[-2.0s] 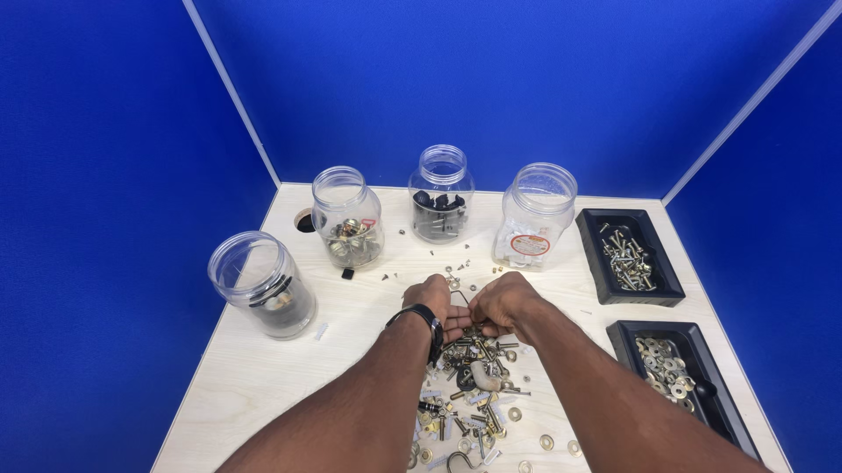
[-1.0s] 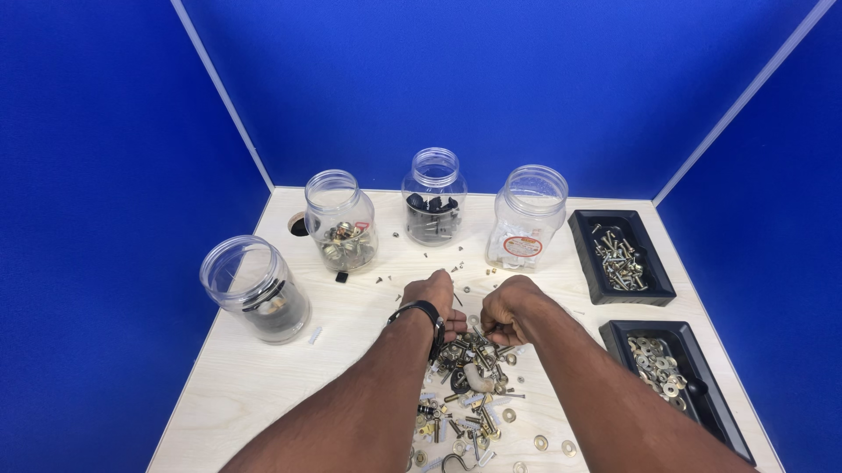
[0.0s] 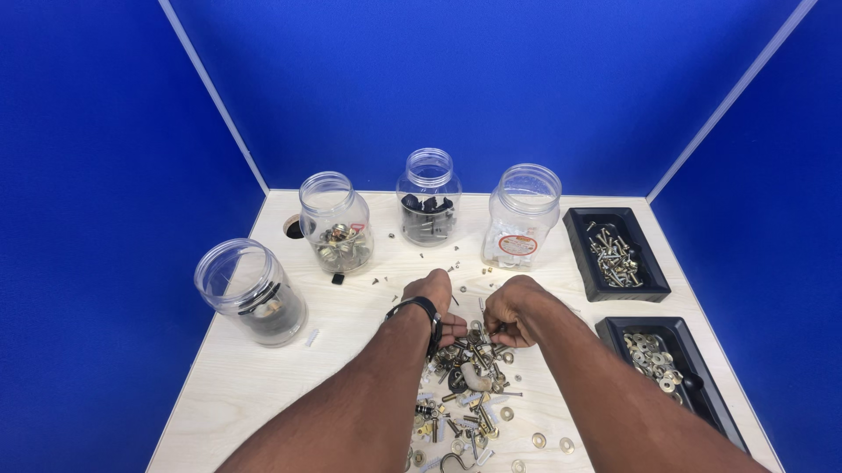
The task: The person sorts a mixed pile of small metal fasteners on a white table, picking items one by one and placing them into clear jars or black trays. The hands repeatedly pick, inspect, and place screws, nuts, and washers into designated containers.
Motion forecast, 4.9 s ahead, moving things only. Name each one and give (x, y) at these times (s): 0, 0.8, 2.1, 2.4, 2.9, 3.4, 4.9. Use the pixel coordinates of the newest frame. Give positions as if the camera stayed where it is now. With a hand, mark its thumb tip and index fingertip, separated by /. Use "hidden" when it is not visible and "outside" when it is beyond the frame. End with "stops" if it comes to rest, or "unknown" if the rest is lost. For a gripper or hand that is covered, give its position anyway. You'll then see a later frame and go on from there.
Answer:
small bunch of metal washers: (479, 324) (481, 320) (488, 321) (488, 315) (495, 309) (598, 313) hidden
left hand: (437, 274)/(445, 298) (441, 263)/(453, 291) (457, 282)/(464, 294) (454, 288)/(462, 302) (477, 283)/(483, 301) (572, 284)/(582, 294) (456, 289)/(444, 300)
right hand: (486, 325)/(488, 327) (473, 314)/(476, 317) (476, 307)/(483, 317) (479, 300)/(485, 305) (498, 285)/(493, 297) (602, 291)/(593, 297) (532, 323)/(533, 307)

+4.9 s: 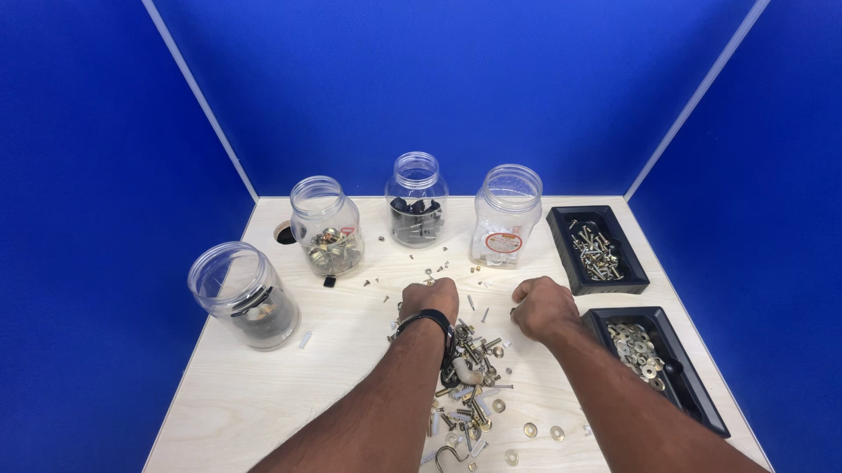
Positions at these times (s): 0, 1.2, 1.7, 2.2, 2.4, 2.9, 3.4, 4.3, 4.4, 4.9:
left hand: (442, 288)/(431, 299) (438, 287)/(443, 304) (437, 276)/(451, 295) (455, 296)/(450, 295) (444, 299)/(446, 305) (440, 291)/(442, 305) (443, 282)/(447, 305) (446, 293)/(460, 314) (445, 293)/(461, 313) (441, 281)/(455, 289)
right hand: (517, 318)/(518, 303) (477, 324)/(465, 329) (471, 302)/(473, 311) (466, 300)/(462, 306) (469, 301)/(468, 305) (478, 314)/(473, 317) (470, 326)/(461, 326) (475, 321)/(463, 326) (473, 321)/(466, 323) (467, 290)/(466, 296)

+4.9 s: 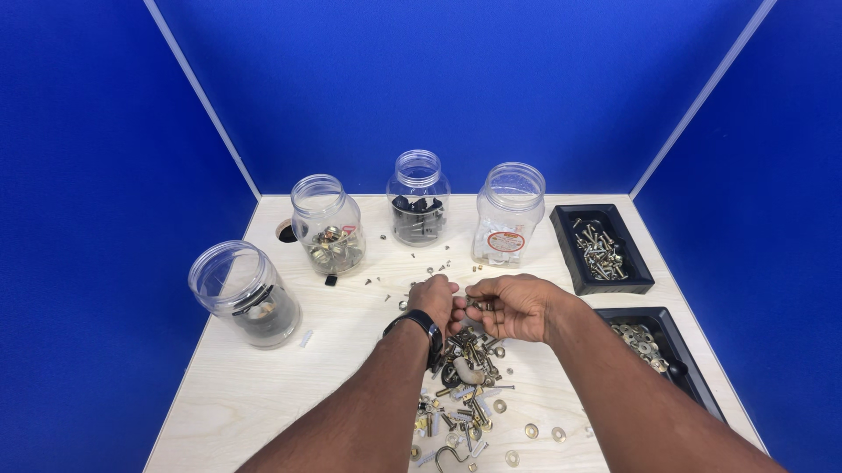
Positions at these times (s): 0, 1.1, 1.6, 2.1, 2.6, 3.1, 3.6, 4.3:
small bunch of metal washers: (482, 304) (488, 332) (483, 316) (493, 335) (487, 335) (483, 320) (479, 325) (474, 331)
left hand: (444, 281)/(458, 289) (443, 285)/(449, 305) (433, 274)/(447, 291) (434, 285)/(443, 305) (444, 295)/(460, 324) (423, 280)/(437, 304) (415, 273)/(424, 300) (421, 272)/(425, 300)
right hand: (469, 290)/(469, 296) (478, 326)/(473, 329) (468, 302)/(467, 310) (478, 335)/(476, 336) (473, 328)/(472, 333) (468, 308)/(473, 313) (472, 333)/(471, 335) (465, 331)/(455, 332)

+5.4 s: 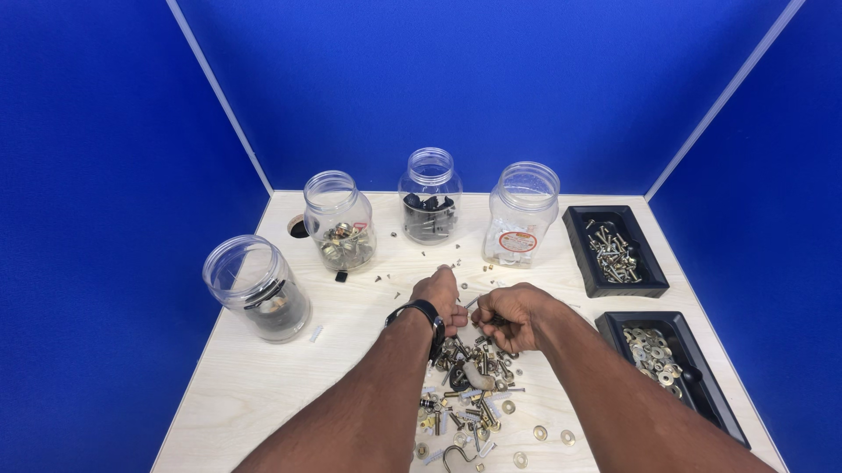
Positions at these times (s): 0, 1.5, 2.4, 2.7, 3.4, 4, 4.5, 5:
small bunch of metal washers: (497, 325) (504, 323) (512, 307) (579, 306) (690, 347) hidden hidden hidden
left hand: (444, 266)/(457, 295) (450, 268)/(468, 292) (486, 261)/(495, 285) (553, 258)/(559, 283) (686, 272)/(686, 303) (638, 285)/(632, 304) (458, 272)/(448, 274) (425, 276)/(423, 277)
right hand: (483, 318)/(475, 321) (488, 309)/(486, 311) (506, 292)/(501, 300) (580, 288)/(568, 300) (710, 303)/(697, 318) (659, 286)/(647, 297) (526, 293)/(511, 288) (465, 293)/(456, 272)

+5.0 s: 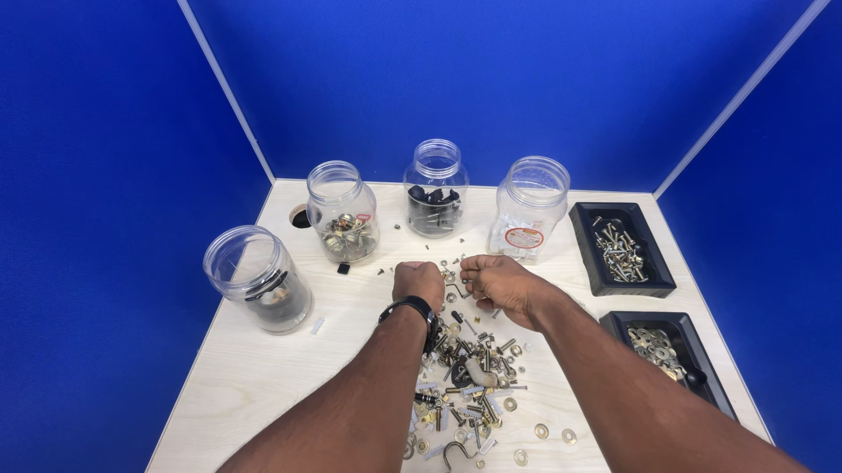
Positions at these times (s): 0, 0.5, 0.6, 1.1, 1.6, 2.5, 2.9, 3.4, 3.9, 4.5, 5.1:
left hand: (428, 270)/(426, 270) (433, 268)/(437, 274) (427, 268)/(430, 270) (440, 266)/(445, 273) (439, 264)/(447, 265) (439, 269)/(444, 283) (447, 272)/(448, 296) (451, 274)/(456, 290) (455, 276)/(452, 288) (449, 278)/(457, 282) (427, 269)/(433, 276)
right hand: (469, 288)/(460, 266) (467, 291)/(450, 269) (469, 288)/(453, 266) (469, 284)/(453, 266) (470, 286)/(454, 271) (484, 303)/(475, 296) (482, 311)/(478, 307) (482, 308)/(475, 302) (483, 308)/(478, 304) (475, 294)/(471, 297) (479, 294)/(468, 289)

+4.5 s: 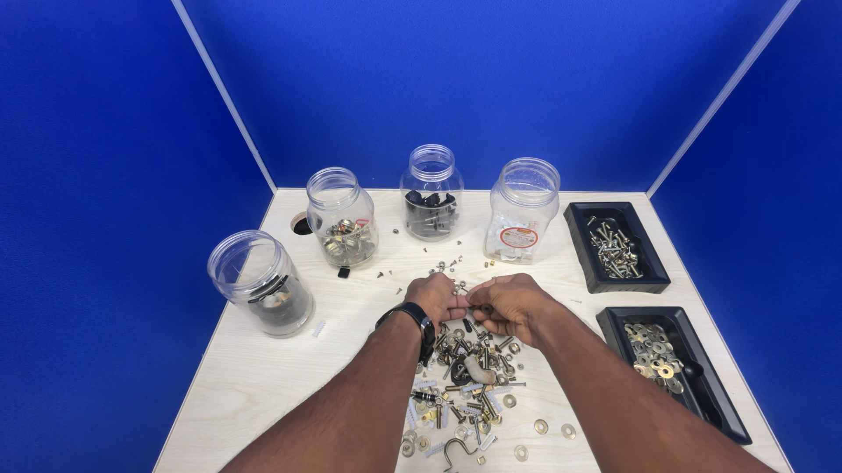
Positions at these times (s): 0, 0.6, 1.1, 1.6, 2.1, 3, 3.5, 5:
small bunch of metal washers and nuts: (482, 310) (491, 306) (484, 325) (482, 329) (482, 323) (483, 328) (483, 331) (478, 296)
left hand: (447, 281)/(455, 285) (425, 273)/(432, 280) (458, 283)/(447, 303) (460, 287)/(446, 308) (449, 282)/(448, 299) (459, 284)/(445, 312) (457, 286)/(448, 312) (451, 274)/(467, 293)
right hand: (472, 295)/(469, 299) (476, 296)/(466, 291) (475, 323)/(463, 321) (469, 326)/(460, 328) (473, 315)/(459, 316) (465, 334)/(459, 332) (466, 329)/(459, 330) (483, 285)/(468, 285)

